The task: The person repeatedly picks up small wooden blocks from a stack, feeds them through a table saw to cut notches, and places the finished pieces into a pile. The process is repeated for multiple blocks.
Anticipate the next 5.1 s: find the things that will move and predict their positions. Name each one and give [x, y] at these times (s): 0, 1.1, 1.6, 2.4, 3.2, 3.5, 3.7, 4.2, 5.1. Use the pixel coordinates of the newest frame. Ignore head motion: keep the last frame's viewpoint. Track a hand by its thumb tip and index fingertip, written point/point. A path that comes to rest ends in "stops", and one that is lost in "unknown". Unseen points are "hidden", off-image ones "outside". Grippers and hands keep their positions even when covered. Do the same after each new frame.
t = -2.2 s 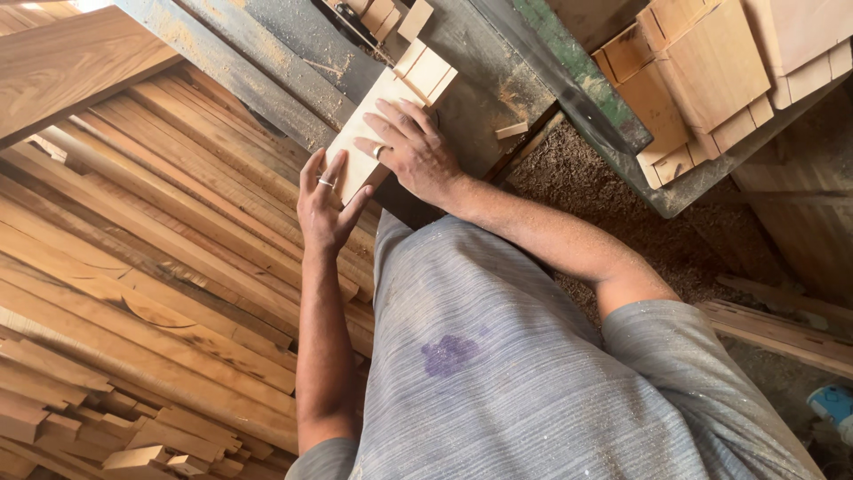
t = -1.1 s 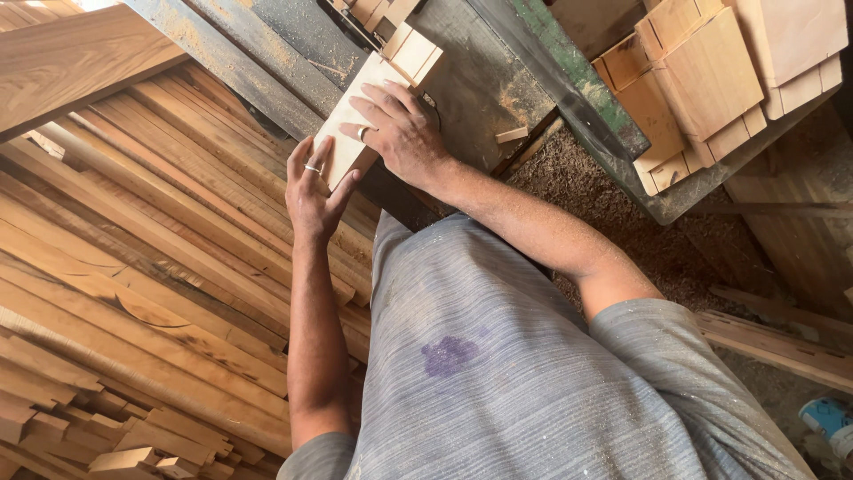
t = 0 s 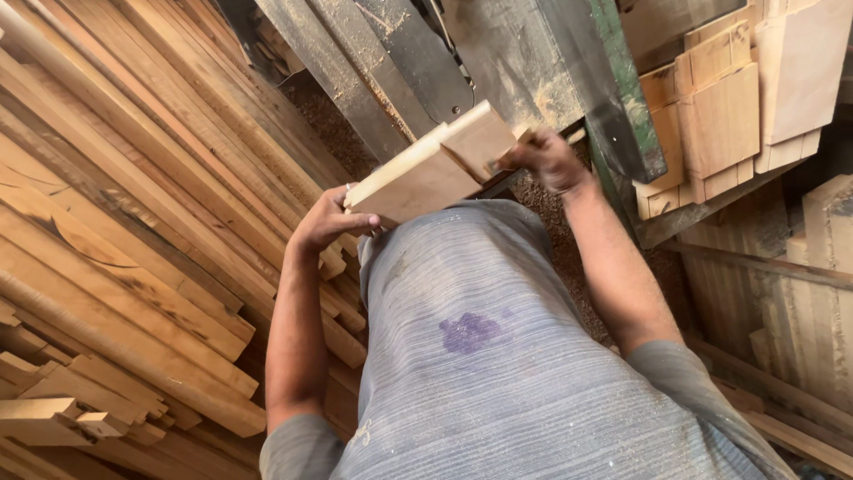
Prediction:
pale tenoned wooden block: [429, 171] [396, 164] [390, 143] [400, 130] [398, 121] [401, 122] [405, 128] [425, 127] [355, 181]
small pale wood offcut: [517, 141] [285, 113] hidden hidden hidden hidden hidden hidden hidden
left hand: [373, 220]/[375, 197] [360, 205]/[351, 192] [339, 172]/[337, 173] [354, 163]/[349, 168] [347, 152]/[347, 159] [340, 148]/[347, 156] [338, 155]/[349, 160] [366, 156]/[391, 136] [273, 234]/[252, 202]
right hand: [509, 155]/[504, 154] [365, 146]/[361, 85] [394, 201]/[376, 165] [404, 179]/[387, 150] [415, 164]/[385, 139] [430, 142]/[383, 131] [432, 150]/[384, 137] [445, 176]/[458, 157] [412, 166]/[391, 131]

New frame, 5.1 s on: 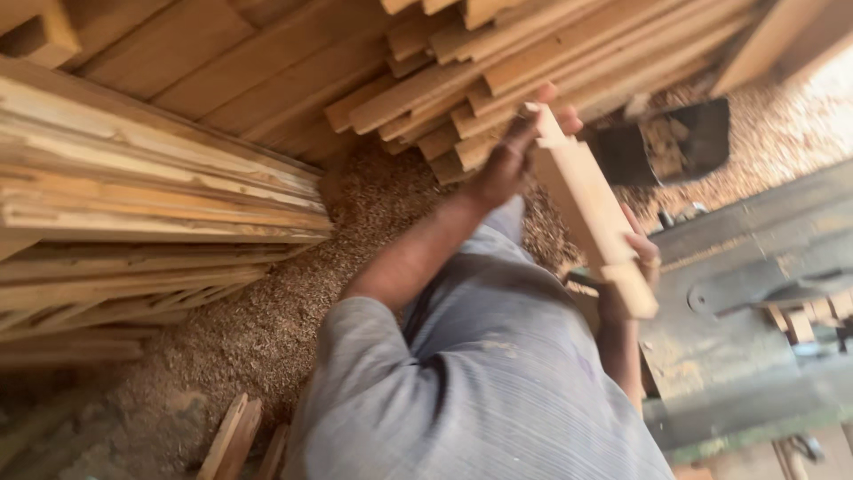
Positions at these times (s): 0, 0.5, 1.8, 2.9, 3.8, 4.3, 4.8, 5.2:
pale tenoned wooden block: [586, 207] [498, 93] outside outside outside outside outside outside
left hand: [538, 120]/[543, 86] outside outside outside outside outside outside outside
right hand: [608, 257]/[626, 240] [568, 137]/[543, 123] [464, 10]/[453, 18] outside outside outside outside outside

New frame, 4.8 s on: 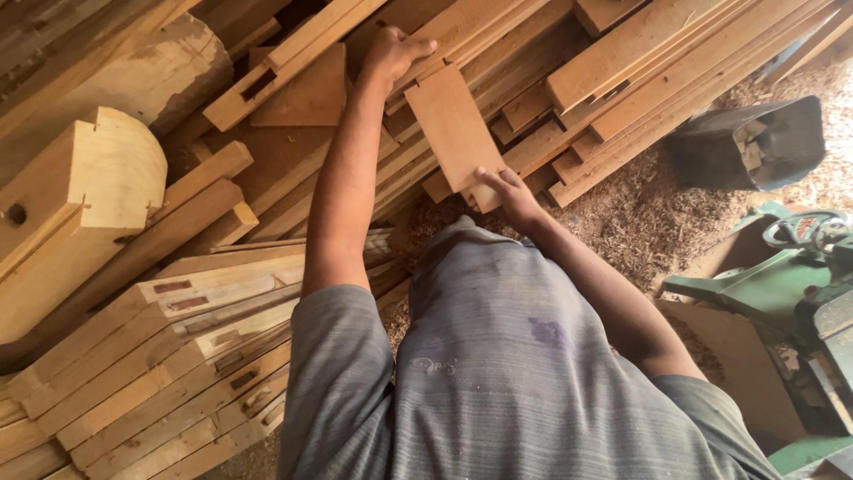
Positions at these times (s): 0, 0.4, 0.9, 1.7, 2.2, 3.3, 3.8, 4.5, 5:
pale tenoned wooden block: [454, 128] [451, 130] [457, 134] [560, 233] [635, 258] outside hidden hidden [637, 28]
tenoned wooden block with dark grain marks: hidden hidden hidden hidden hidden hidden [734, 436] [715, 438] [763, 393]
left hand: [433, 46]/[415, 46] [420, 38]/[402, 41] [424, 38]/[408, 43] [378, 97]/[345, 85] [621, 292]/[613, 254] outside [745, 173]/[755, 141] [741, 290]/[759, 275] [677, 358]/[691, 349]
right hand: [483, 171]/[479, 179] [481, 170]/[471, 176] [487, 177]/[482, 182] [562, 284]/[550, 271] [608, 307]/[625, 289] [721, 291]/[726, 281] [715, 393]/[712, 391] [674, 426]/[700, 443] [736, 398]/[720, 358]

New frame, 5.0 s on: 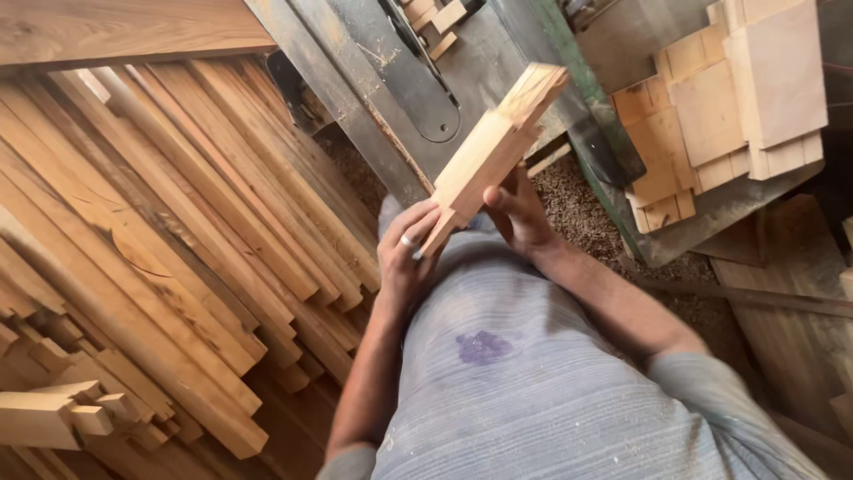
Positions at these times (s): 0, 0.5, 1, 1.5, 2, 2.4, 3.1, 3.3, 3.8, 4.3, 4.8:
tenoned wooden block with dark grain marks: [482, 157] [408, 150] [412, 132] [416, 128] [418, 125] [416, 121] [426, 146] [407, 144] [397, 139] [390, 130] [384, 127]
left hand: [450, 234]/[437, 215] [347, 175]/[364, 174] [349, 165]/[364, 160] [348, 159]/[364, 155] [348, 158]/[363, 153] [346, 155]/[361, 151] [368, 174]/[365, 179] [366, 175]/[365, 181] [381, 173]/[378, 186] [373, 162]/[369, 180] [365, 158]/[366, 178]
right hand: [491, 198]/[472, 148] [431, 196]/[404, 178] [415, 155]/[386, 146] [413, 148]/[387, 141] [412, 147]/[387, 136] [411, 142]/[386, 139] [410, 183]/[393, 154] [412, 201]/[392, 163] [412, 202]/[398, 161] [413, 194]/[401, 155] [408, 191]/[394, 156]

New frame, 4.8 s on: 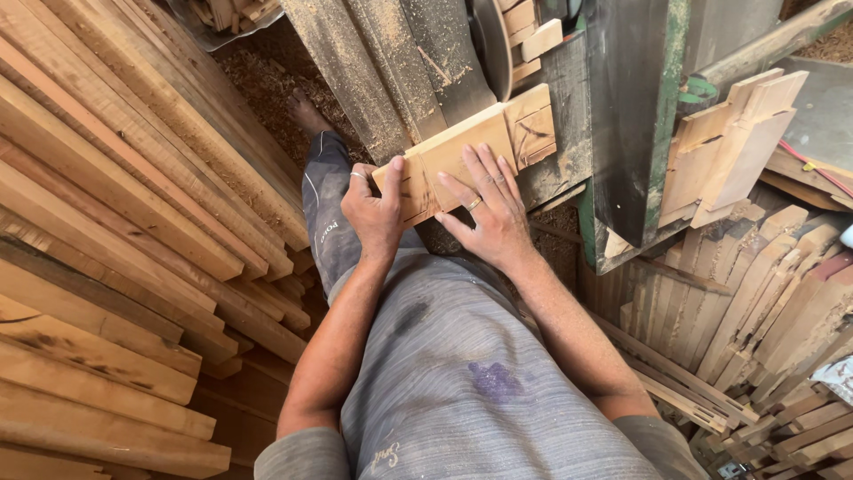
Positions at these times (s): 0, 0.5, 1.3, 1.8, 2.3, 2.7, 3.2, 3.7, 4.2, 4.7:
tenoned wooden block with dark grain marks: [462, 156] [470, 159] [489, 220] [560, 224] [560, 238] [563, 226] [556, 213] [608, 218] [599, 235] [669, 296]
small wood offcut with dark mark: hidden hidden hidden [501, 291] [495, 297] [485, 238] [439, 211] hidden hidden hidden
small wood offcut: hidden hidden hidden hidden hidden [502, 275] [493, 267] [441, 254] hidden hidden
left hand: [396, 160]/[384, 178] [387, 154]/[385, 184] [394, 221]/[408, 219] [473, 265]/[474, 252] [479, 272]/[478, 257] [369, 222]/[382, 215] [426, 224]/[405, 203] [449, 235]/[438, 218] [524, 303]/[523, 279] [437, 191]/[429, 176]
right hand: [442, 216]/[444, 176] [467, 194]/[435, 173] [499, 258]/[508, 244] [600, 254]/[572, 184] [595, 266]/[573, 193] [578, 242]/[586, 196] [573, 235]/[577, 187] [644, 258]/[621, 193] [638, 254]/[600, 195] [652, 327]/[712, 274]

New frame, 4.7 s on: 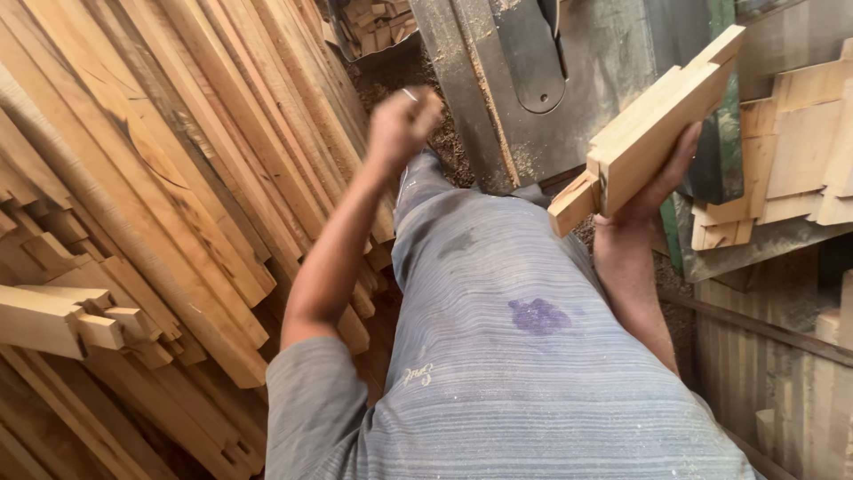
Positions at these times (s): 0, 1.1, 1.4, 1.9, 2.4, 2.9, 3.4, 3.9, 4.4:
tenoned wooden block with dark grain marks: [650, 136] [503, 119] [502, 110] [506, 108] [506, 100] [508, 158] [503, 130] [491, 125] [491, 116]
left hand: [443, 109]/[440, 102] [423, 124]/[426, 130] [423, 120]/[427, 126] [425, 118]/[431, 125] [423, 113]/[429, 120] [440, 143]/[451, 165] [444, 142]/[438, 153] [437, 148]/[430, 156] [439, 133]/[428, 145]
right hand: [630, 164]/[703, 112] [499, 147]/[481, 128] [495, 128]/[477, 113] [504, 127]/[488, 110] [506, 119]/[487, 105] [518, 161]/[491, 148] [484, 184]/[491, 129] [469, 169]/[478, 131] [469, 161]/[478, 123]

